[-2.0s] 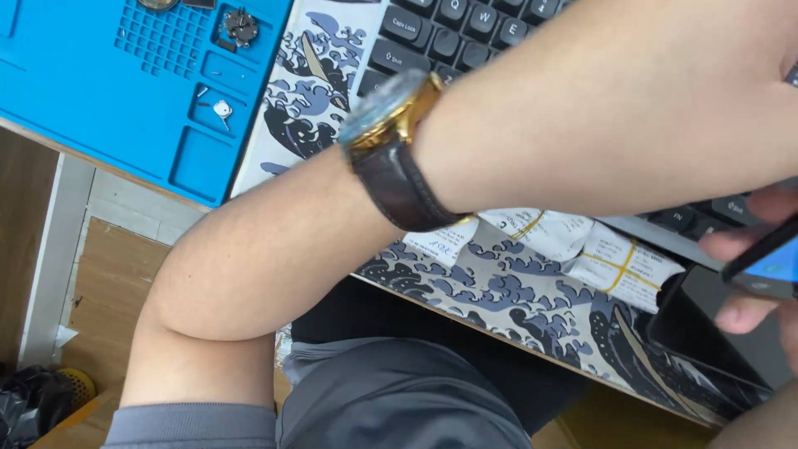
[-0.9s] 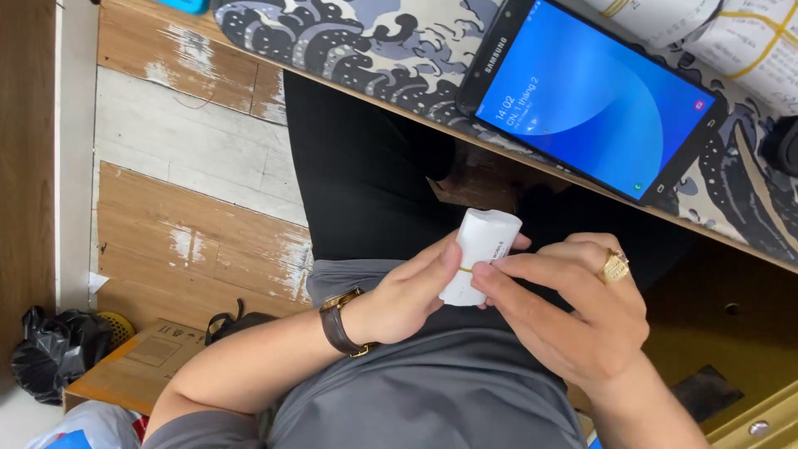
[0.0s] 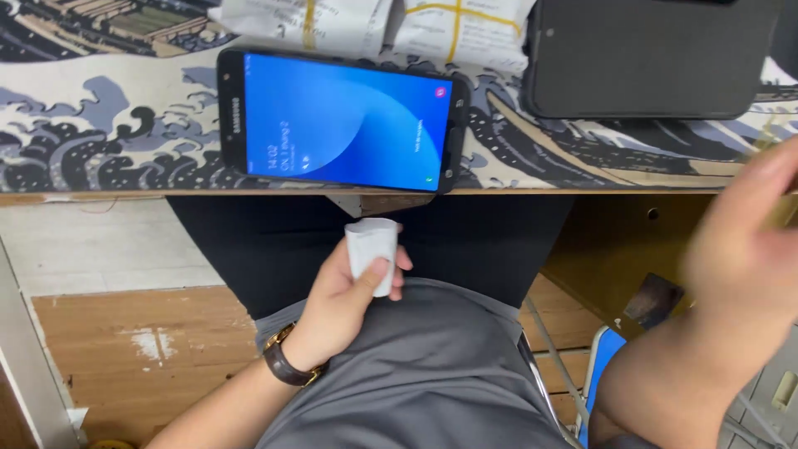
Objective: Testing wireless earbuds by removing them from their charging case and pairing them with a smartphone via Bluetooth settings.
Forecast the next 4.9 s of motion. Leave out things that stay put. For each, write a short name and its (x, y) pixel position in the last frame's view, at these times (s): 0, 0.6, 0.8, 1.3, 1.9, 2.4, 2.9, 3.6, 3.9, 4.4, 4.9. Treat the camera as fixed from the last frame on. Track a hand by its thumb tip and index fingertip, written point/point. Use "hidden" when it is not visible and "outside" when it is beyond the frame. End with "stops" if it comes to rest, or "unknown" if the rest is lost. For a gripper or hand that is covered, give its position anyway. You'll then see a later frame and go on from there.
folded white paper wrapper: (372, 254) (398, 349) (254, 284) (360, 273) (360, 282) (355, 281) (363, 284) stops
white earbud charging case: hidden hidden (400, 280) (409, 284) (415, 279) (410, 283) (416, 293) stops
white wireless earbud: hidden hidden hidden hidden (433, 277) (422, 286) (449, 285) (446, 284) (445, 283) (441, 284) (435, 288)
left hand: (383, 258)/(396, 230) (400, 347)/(424, 322) (310, 289)/(297, 259) (387, 292)/(394, 274) (405, 299)/(400, 263) (400, 302)/(397, 267) (406, 309)/(408, 273) stops

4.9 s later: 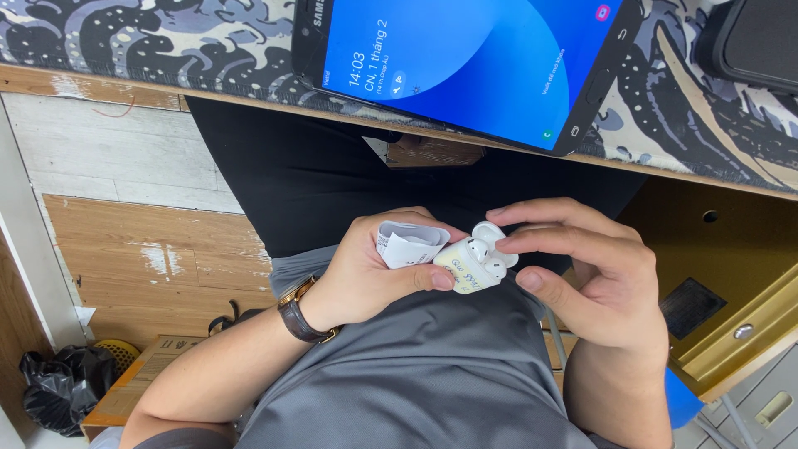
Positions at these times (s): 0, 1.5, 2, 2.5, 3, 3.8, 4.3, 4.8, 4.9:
white wireless earbud: (496, 266) (500, 287) (502, 286) (502, 283) (498, 281) (490, 266) (487, 266) (502, 260) (505, 261)
white wireless earbud: (476, 249) (496, 261) (496, 261) (497, 258) (489, 259) (478, 243) stops
left hand: (454, 280)/(461, 238) (450, 276)/(472, 253) (451, 277)/(471, 252) (452, 276)/(471, 250) (451, 276)/(469, 248) (444, 264)/(460, 237) stops
right hand: (520, 270)/(504, 251) (503, 261)/(493, 245) (508, 260)/(496, 241) (509, 258)/(498, 240) (508, 263)/(490, 241) (485, 281)/(492, 257) (481, 277)/(488, 257) (509, 263)/(507, 246) (512, 261)/(512, 246)

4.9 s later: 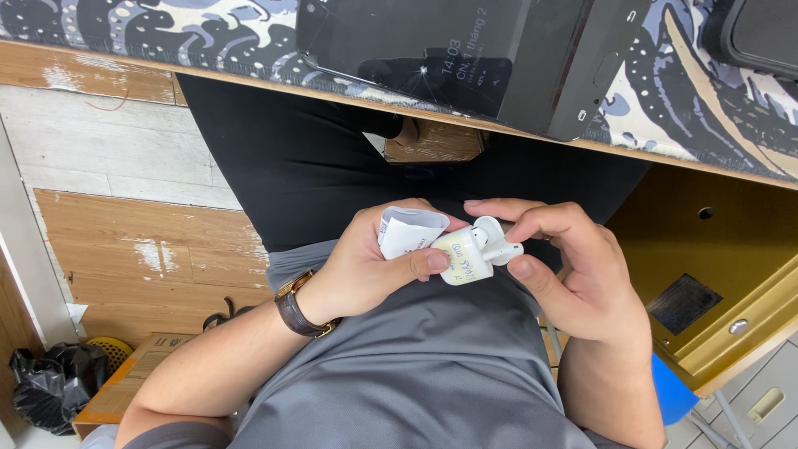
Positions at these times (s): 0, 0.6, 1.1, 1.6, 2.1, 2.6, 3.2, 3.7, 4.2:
folded white paper wrapper: (409, 231) (409, 227) (407, 227) (386, 211) (391, 220) (390, 222) (398, 229) (396, 232) (406, 243)
white earbud charging case: (464, 254) (465, 249) (462, 249) (455, 221) (455, 231) (455, 235) (463, 239) (458, 241) (463, 257)
white wireless earbud: (506, 253) (503, 249) (502, 249) (477, 212) (479, 219) (477, 223) (486, 229) (483, 239) (502, 259)
white wireless earbud: (480, 236) (481, 231) (480, 231) (450, 201) (454, 210) (453, 213) (459, 223) (461, 226) (474, 241)
left hand: (446, 257)/(461, 231) (450, 252)/(464, 228) (449, 252)/(463, 227) (438, 239)/(440, 209) (446, 254)/(436, 220) (445, 260)/(434, 221) (451, 265)/(439, 227) (446, 253)/(446, 222) (448, 264)/(456, 233)
right hand: (514, 252)/(513, 238) (510, 252)/(506, 236) (506, 250)/(504, 236) (448, 268)/(490, 197) (449, 269)/(482, 210) (451, 272)/(481, 213) (456, 274)/(483, 213) (481, 247)/(482, 225) (501, 269)/(509, 246)

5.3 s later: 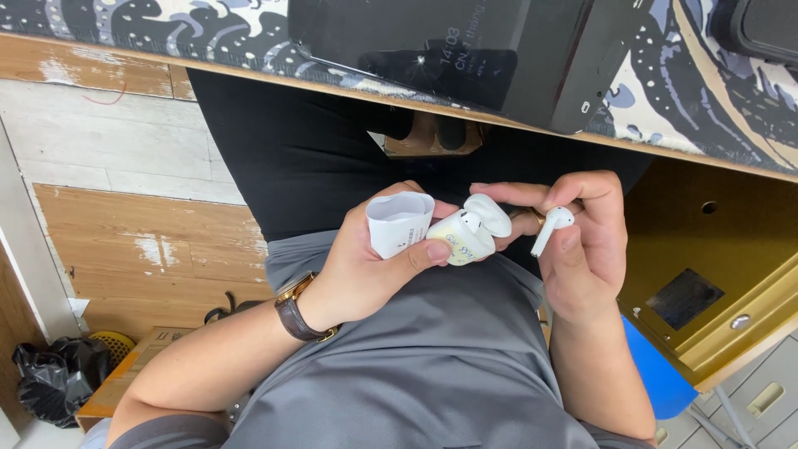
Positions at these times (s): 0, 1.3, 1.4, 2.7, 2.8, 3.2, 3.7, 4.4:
iPhone in dark case: (764, 29) (764, 29) (764, 29) outside outside outside (737, 105) (701, 118)
folded white paper wrapper: (399, 223) (405, 214) (404, 213) (371, 200) (369, 207) (382, 211) (370, 192) (369, 203)
white earbud charging case: (463, 237) (467, 231) (466, 231) (435, 205) (435, 208) (443, 217) (426, 188) (424, 191)
white wireless earbud: (555, 224) (523, 209) (523, 212) (452, 196) (450, 202) (459, 214) (435, 176) (431, 187)
white wireless earbud: (471, 221) (477, 212) (474, 211) (422, 194) (421, 199) (430, 210) (408, 175) (404, 182)
left hand: (447, 246)/(454, 215) (449, 236)/(455, 208) (448, 235)/(455, 209) (431, 236)/(418, 201) (433, 240)/(426, 212) (441, 241)/(438, 209) (428, 207)/(437, 187) (431, 213)/(443, 192)
right hand: (566, 224)/(555, 207) (529, 216)/(540, 197) (527, 219)/(537, 199) unknown

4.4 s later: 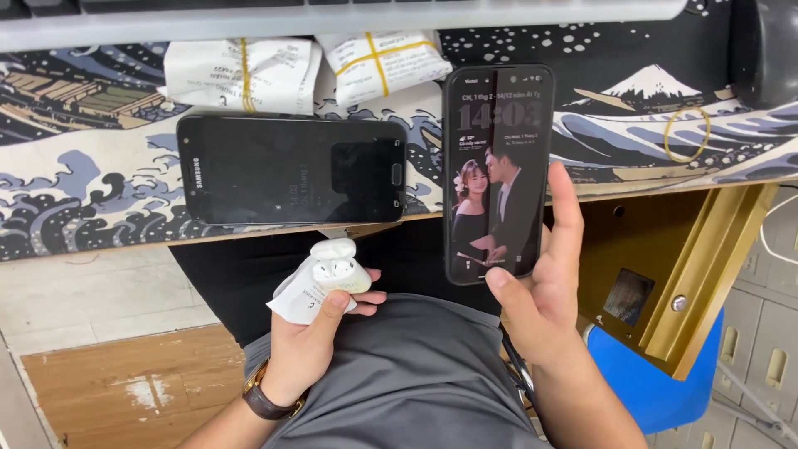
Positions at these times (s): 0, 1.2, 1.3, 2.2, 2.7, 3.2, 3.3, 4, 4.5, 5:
iPhone in dark case: (497, 175) (479, 188) (483, 188) (499, 197) (498, 185) (494, 177) (493, 177) (506, 143) stops
folded white paper wrapper: (297, 294) (313, 302) (313, 301) (311, 304) (314, 305) (312, 307) (312, 306) (315, 296) (318, 290) (319, 290)
white earbud charging case: (339, 273) (358, 283) (358, 283) (357, 283) (360, 288) (359, 289) (359, 289) (359, 279) (361, 273) (361, 272)
white wireless earbud: (344, 268) (366, 281) (366, 281) (363, 282) (369, 286) (366, 288) (366, 288) (370, 271) (370, 263) (370, 260)
white wireless earbud: (322, 271) (343, 283) (343, 283) (341, 282) (346, 288) (343, 289) (343, 288) (345, 274) (347, 267) (347, 266)
left hand: (344, 289)/(359, 268) (361, 300)/(375, 278) (361, 300)/(374, 277) (360, 299)/(373, 276) (362, 306)/(374, 276) (362, 309)/(371, 278) (362, 307)/(372, 278) (360, 297)/(367, 267) (359, 291)/(370, 270) (357, 291)/(365, 260)
right hand: (495, 268)/(556, 169) (534, 253)/(531, 162) (492, 285)/(542, 148) (446, 279)/(568, 195) (464, 291)/(557, 157) (496, 265)/(553, 152) (451, 292)/(553, 157) (468, 255)/(537, 188) (477, 259)/(567, 173) (488, 264)/(582, 184)

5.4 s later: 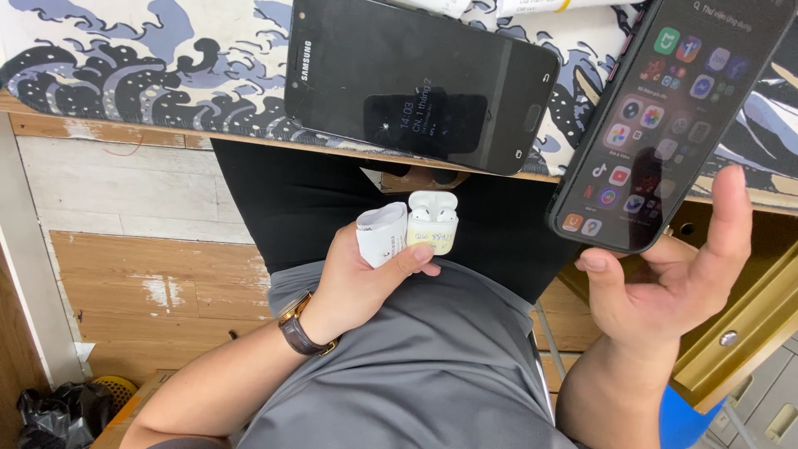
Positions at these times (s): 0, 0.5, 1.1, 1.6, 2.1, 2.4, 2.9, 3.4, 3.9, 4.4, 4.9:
folded white paper wrapper: (382, 234) (391, 240) (394, 244) (395, 246) (387, 248) stops
white earbud charging case: (431, 229) (441, 236) (441, 243) stops
white wireless earbud: (446, 216) (456, 224) (459, 230) (461, 235) (455, 239) stops
white wireless earbud: (420, 215) (431, 221) (435, 225) (438, 229) (431, 232) stops
left hand: (428, 249)/(435, 234) (437, 256)/(442, 248) (441, 259)/(432, 267) (440, 262)/(426, 270) (433, 264)/(433, 259) stops
right hand: (591, 249)/(737, 191) (620, 331)/(581, 310) (465, 256)/(473, 232) (461, 257)/(468, 205) (539, 325)/(570, 298) (690, 272)/(713, 141) (788, 271)/(765, 138) (750, 262)/(720, 137) (747, 311)/(667, 187) (761, 304)/(684, 191) (745, 295)/(683, 190)

